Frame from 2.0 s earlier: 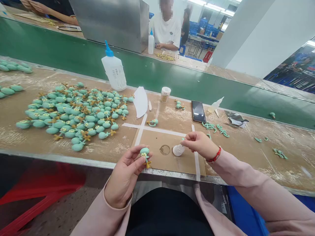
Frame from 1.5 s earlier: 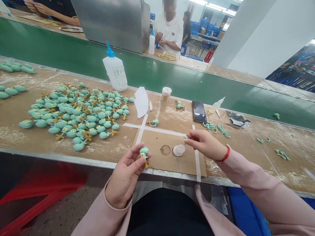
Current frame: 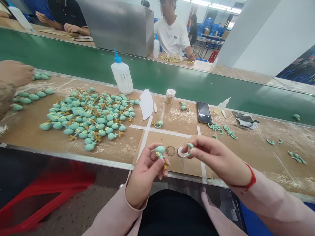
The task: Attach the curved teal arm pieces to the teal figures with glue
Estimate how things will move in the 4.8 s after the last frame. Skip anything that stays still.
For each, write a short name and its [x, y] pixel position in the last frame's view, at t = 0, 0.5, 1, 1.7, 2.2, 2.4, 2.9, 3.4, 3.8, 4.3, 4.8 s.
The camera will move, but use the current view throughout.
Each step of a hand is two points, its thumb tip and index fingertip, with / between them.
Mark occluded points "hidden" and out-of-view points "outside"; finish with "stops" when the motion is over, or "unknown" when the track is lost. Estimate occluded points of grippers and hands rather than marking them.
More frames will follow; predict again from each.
teal figure with yellow legs: [161, 155] [172, 157] [173, 157] [176, 156] [176, 165] [177, 165] [177, 167] [176, 168] [178, 166] [179, 165] [179, 162]
curved teal arm piece: [190, 148] [188, 159] [186, 159] [182, 163] [187, 182] [186, 182] [186, 186] [185, 186] [188, 183] [189, 182] [186, 177]
left hand: [164, 157]/[162, 147] [178, 163]/[171, 149] [180, 162]/[173, 149] [186, 170]/[179, 147] [177, 186]/[176, 159] [179, 186]/[177, 160] [180, 189]/[176, 163] [177, 189]/[172, 163] [181, 185]/[176, 161] [182, 185]/[178, 161] [179, 180]/[178, 155]
right hand: [189, 150]/[189, 155] [184, 161]/[186, 166] [183, 163]/[188, 171] [189, 164]/[181, 170] [182, 190]/[192, 166] [185, 189]/[188, 169] [186, 187]/[192, 174] [186, 189]/[192, 174] [191, 183]/[193, 172] [192, 184]/[192, 169] [191, 179]/[193, 174]

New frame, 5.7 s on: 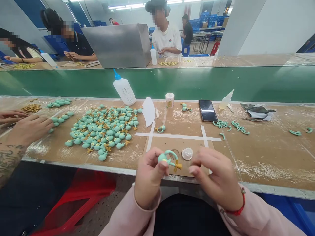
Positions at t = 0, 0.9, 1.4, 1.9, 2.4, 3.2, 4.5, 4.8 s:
teal figure with yellow legs: [166, 161] [153, 146] stops
curved teal arm piece: [172, 153] [159, 146] stops
teal figure with yellow legs: hidden [119, 147] [121, 145] [135, 151] [150, 148] [156, 152] [159, 154] [170, 154]
curved teal arm piece: hidden hidden [219, 130] [213, 135] [197, 140] [190, 143] [194, 150] [197, 151]
left hand: [165, 159]/[165, 163] [119, 150]/[118, 146] [123, 143]/[124, 142] [125, 138]/[139, 152] [150, 143]/[155, 144] [158, 153]/[160, 146] [162, 156]/[161, 147] [175, 161]/[170, 147]
right hand: [189, 165]/[195, 172] [217, 131]/[220, 132] [221, 133]/[220, 132] [214, 138]/[220, 143] [192, 143]/[201, 148] [186, 145]/[196, 149] [193, 153]/[203, 155] [198, 152]/[199, 155]

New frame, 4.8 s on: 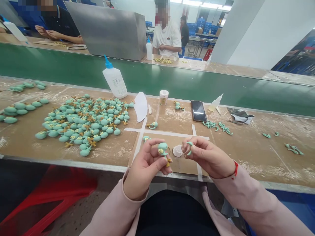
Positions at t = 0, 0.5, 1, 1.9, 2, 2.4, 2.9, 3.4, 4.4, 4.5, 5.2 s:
teal figure with yellow legs: [163, 150] [171, 153] [173, 153] [172, 156] [171, 157] [170, 166] [173, 169] [173, 169] [174, 164] stops
curved teal arm piece: [190, 147] [187, 153] [184, 154] [175, 164] [174, 168] [172, 181] [176, 184] [175, 184] [178, 178] stops
left hand: [168, 156]/[164, 143] [178, 164]/[171, 143] [180, 163]/[173, 145] [181, 170]/[177, 149] [176, 169]/[175, 151] [172, 182]/[171, 159] [174, 187]/[173, 163] [174, 188]/[173, 164] [175, 181]/[174, 158] [174, 172]/[168, 154] [174, 180]/[174, 159]
right hand: [191, 147]/[191, 151] [186, 155]/[188, 156] [183, 159]/[187, 162] [185, 169]/[178, 175] [181, 171]/[180, 170] [175, 189]/[187, 166] [178, 178]/[186, 170] [179, 175]/[187, 170] [178, 182]/[188, 167] [181, 178]/[188, 164] [180, 175]/[188, 165]

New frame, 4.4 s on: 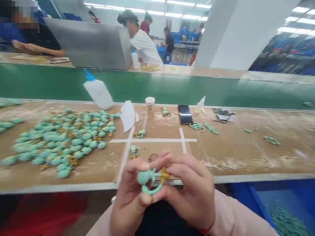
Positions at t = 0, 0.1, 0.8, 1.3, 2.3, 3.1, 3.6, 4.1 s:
teal figure with yellow legs: [149, 176] [153, 171] [151, 174] [150, 174] [151, 173] [149, 163] [150, 115] hidden
curved teal arm piece: [152, 191] [155, 185] [154, 188] [153, 187] [153, 187] [153, 154] [154, 113] hidden
left hand: [148, 195]/[148, 170] [148, 185]/[145, 167] [149, 194]/[149, 171] [149, 192]/[150, 170] [150, 192]/[150, 169] [143, 161]/[150, 168] [126, 135]/[133, 139] [110, 158]/[112, 155]
right hand: [152, 195]/[164, 177] [153, 191]/[165, 174] [156, 187]/[165, 174] [156, 187]/[164, 173] [157, 186]/[164, 173] [160, 170]/[161, 170] [160, 119]/[164, 122] [165, 103]/[168, 101]

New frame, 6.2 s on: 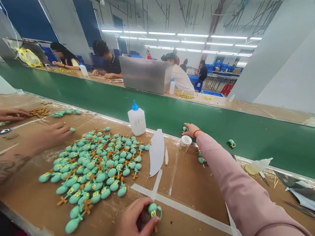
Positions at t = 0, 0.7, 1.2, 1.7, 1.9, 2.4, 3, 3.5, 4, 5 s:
teal figure with yellow legs: [153, 212] [162, 145] [165, 124] [175, 123] stops
curved teal arm piece: [160, 212] hidden hidden [178, 123] stops
teal figure with curved arm attached: [185, 129] [199, 132] stops
teal figure with yellow legs: [122, 189] [122, 189] [122, 189] [122, 189] [122, 189] [125, 181] [145, 195] [145, 192] [146, 209] outside
curved teal arm piece: [288, 221] [288, 221] [288, 221] [288, 221] [288, 221] [288, 221] [282, 212] [278, 207] outside outside
left hand: [155, 213]/[154, 203] [153, 208]/[147, 201] unknown
right hand: [184, 128]/[186, 124] [146, 226]/[145, 206] [158, 125]/[160, 123] [163, 115]/[165, 112] [182, 130]/[181, 127] [298, 225]/[284, 218] [271, 212]/[268, 210] [274, 219]/[269, 215] outside outside

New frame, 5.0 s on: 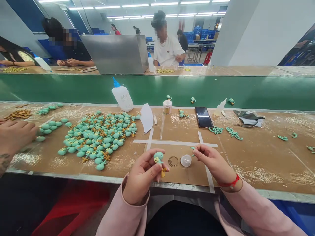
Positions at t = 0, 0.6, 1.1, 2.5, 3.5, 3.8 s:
teal figure with yellow legs: [159, 161] [158, 174] [159, 180] [127, 174] stops
curved teal arm piece: [193, 149] [192, 154] [193, 154] [199, 152] stops
teal figure with yellow legs: [101, 166] [101, 166] [101, 166] [106, 166] [102, 179] [102, 182]
left hand: [162, 162]/[164, 152] [159, 181]/[165, 160] [161, 190]/[165, 166] [109, 169]/[107, 165] [89, 170]/[109, 178] [91, 169]/[111, 181]
right hand: [193, 150]/[195, 155] [192, 154]/[195, 160] [193, 154]/[197, 160] [199, 152]/[200, 156] stops

